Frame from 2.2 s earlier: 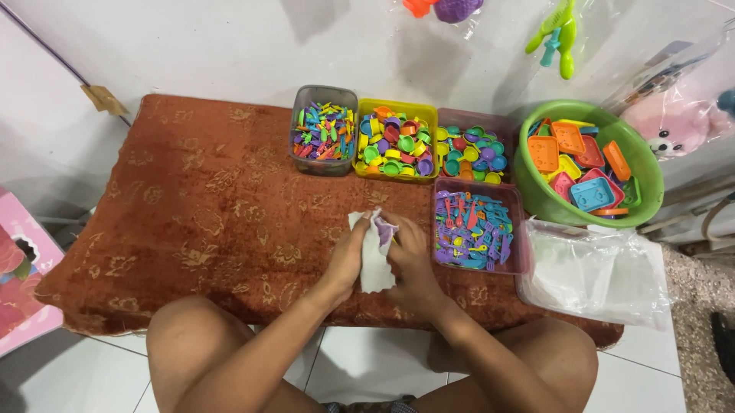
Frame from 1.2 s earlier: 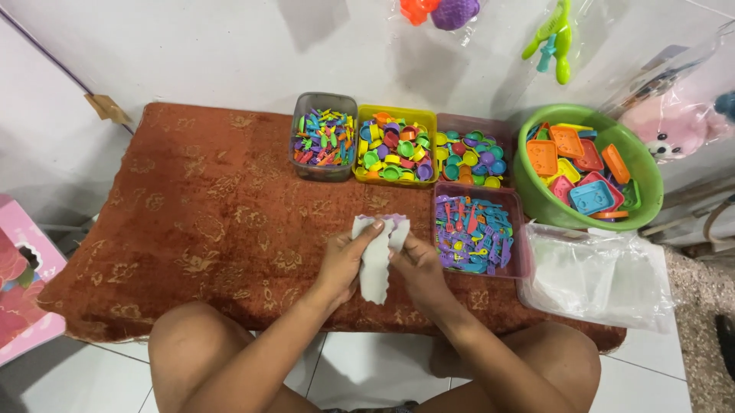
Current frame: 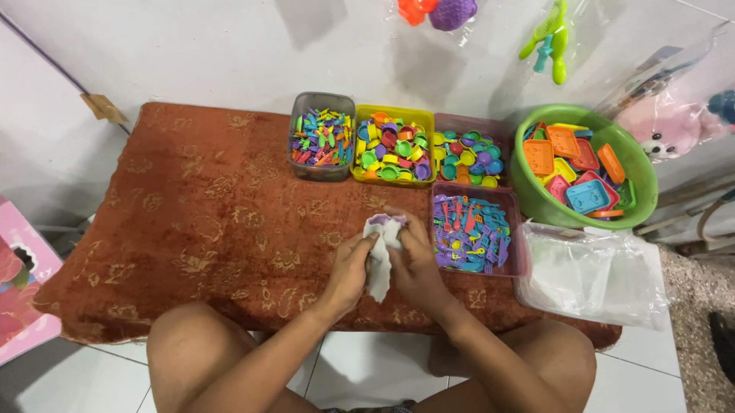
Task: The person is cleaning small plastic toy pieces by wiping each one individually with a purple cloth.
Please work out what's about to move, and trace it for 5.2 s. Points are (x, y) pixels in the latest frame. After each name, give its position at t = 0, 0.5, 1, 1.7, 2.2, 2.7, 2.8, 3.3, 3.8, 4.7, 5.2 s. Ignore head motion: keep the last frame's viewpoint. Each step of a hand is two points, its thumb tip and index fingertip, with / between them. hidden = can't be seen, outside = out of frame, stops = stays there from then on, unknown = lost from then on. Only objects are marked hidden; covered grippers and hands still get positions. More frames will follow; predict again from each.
purple and white cloth: (381, 252) (380, 251) (385, 254) (371, 244) (389, 246) (392, 246) (393, 245) (379, 245) (396, 226) (405, 258) (381, 246)
small orange toy cup: hidden (385, 245) (382, 244) (378, 243) (388, 237) (397, 231) (397, 230) (378, 238) (385, 224) (389, 229) (380, 238)
left hand: (377, 232)/(384, 247) (375, 228)/(379, 239) (381, 232)/(386, 234) (358, 221)/(367, 246) (391, 237)/(387, 223) (404, 255)/(386, 222) (404, 252)/(387, 221) (359, 213)/(365, 221) (386, 235)/(384, 219) (393, 240)/(394, 209) (370, 226)/(376, 257)
right hand: (387, 247)/(384, 246) (392, 235)/(383, 245) (392, 236)/(378, 239) (385, 244)/(377, 245) (403, 235)/(394, 237) (405, 227)/(398, 235) (404, 230)/(397, 232) (382, 248)/(381, 241) (377, 252)/(382, 240) (398, 268)/(394, 240) (388, 266)/(377, 254)

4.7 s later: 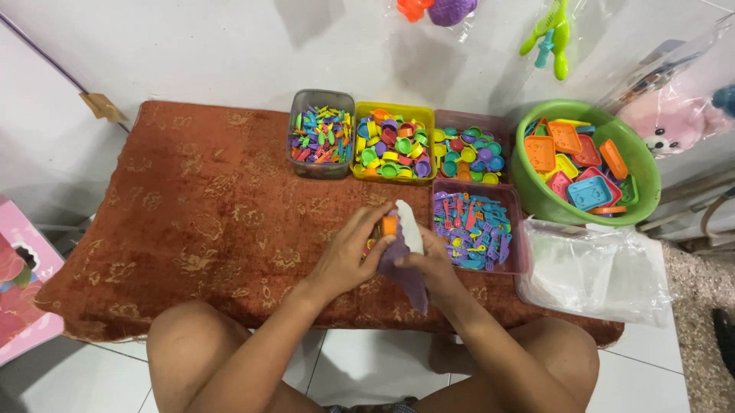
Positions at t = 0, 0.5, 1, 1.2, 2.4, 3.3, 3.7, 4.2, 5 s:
purple and white cloth: (404, 255) (379, 244) (385, 239) (389, 261) (401, 222) (394, 236) (401, 221) (385, 237) (375, 255)
small orange toy cup: (388, 226) (379, 235) (372, 242) (380, 242) (377, 218) (361, 209) (356, 211) (350, 213) (350, 213)
left hand: (392, 237)/(393, 206) (369, 223)/(375, 254) (369, 229)/(376, 240) (381, 231)/(384, 219) (384, 235)/(378, 224) (365, 222)/(361, 206) (369, 228)/(362, 203) (349, 209)/(373, 214) (309, 196)/(348, 211)
right hand: (397, 265)/(393, 237) (387, 263)/(376, 251) (392, 262)/(380, 242) (390, 266)/(382, 250) (386, 253)/(382, 229) (410, 215)/(405, 228) (420, 236)/(424, 221) (412, 208)/(412, 201) (393, 208)/(391, 187)

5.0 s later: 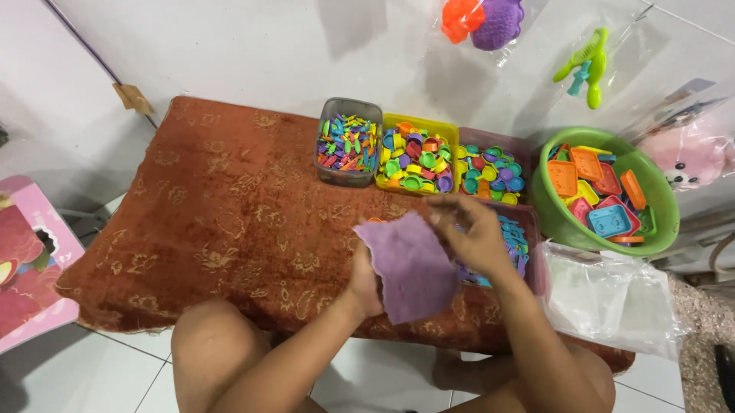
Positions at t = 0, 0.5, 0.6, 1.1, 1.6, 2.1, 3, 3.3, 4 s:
purple and white cloth: (409, 266) (325, 214) (316, 213) (341, 213) (392, 246) (403, 254) stops
small green toy utensil: hidden hidden hidden (371, 157) (401, 240) (416, 248) (415, 252) (416, 256) (419, 249)
left hand: (349, 203)/(385, 220) (271, 195)/(300, 178) (261, 195)/(288, 178) (309, 175)/(329, 175) (381, 210)/(400, 220) (395, 216)/(414, 226) (397, 219)/(417, 227) (401, 219)/(422, 228) (395, 219)/(418, 228)
right hand: (428, 220)/(427, 201) (358, 151)/(354, 145) (355, 155)/(350, 152) (383, 166)/(380, 157) (413, 242)/(402, 241) (422, 257)/(416, 255) (426, 262)/(418, 258) (426, 262)/(423, 263) (427, 261)/(426, 260)

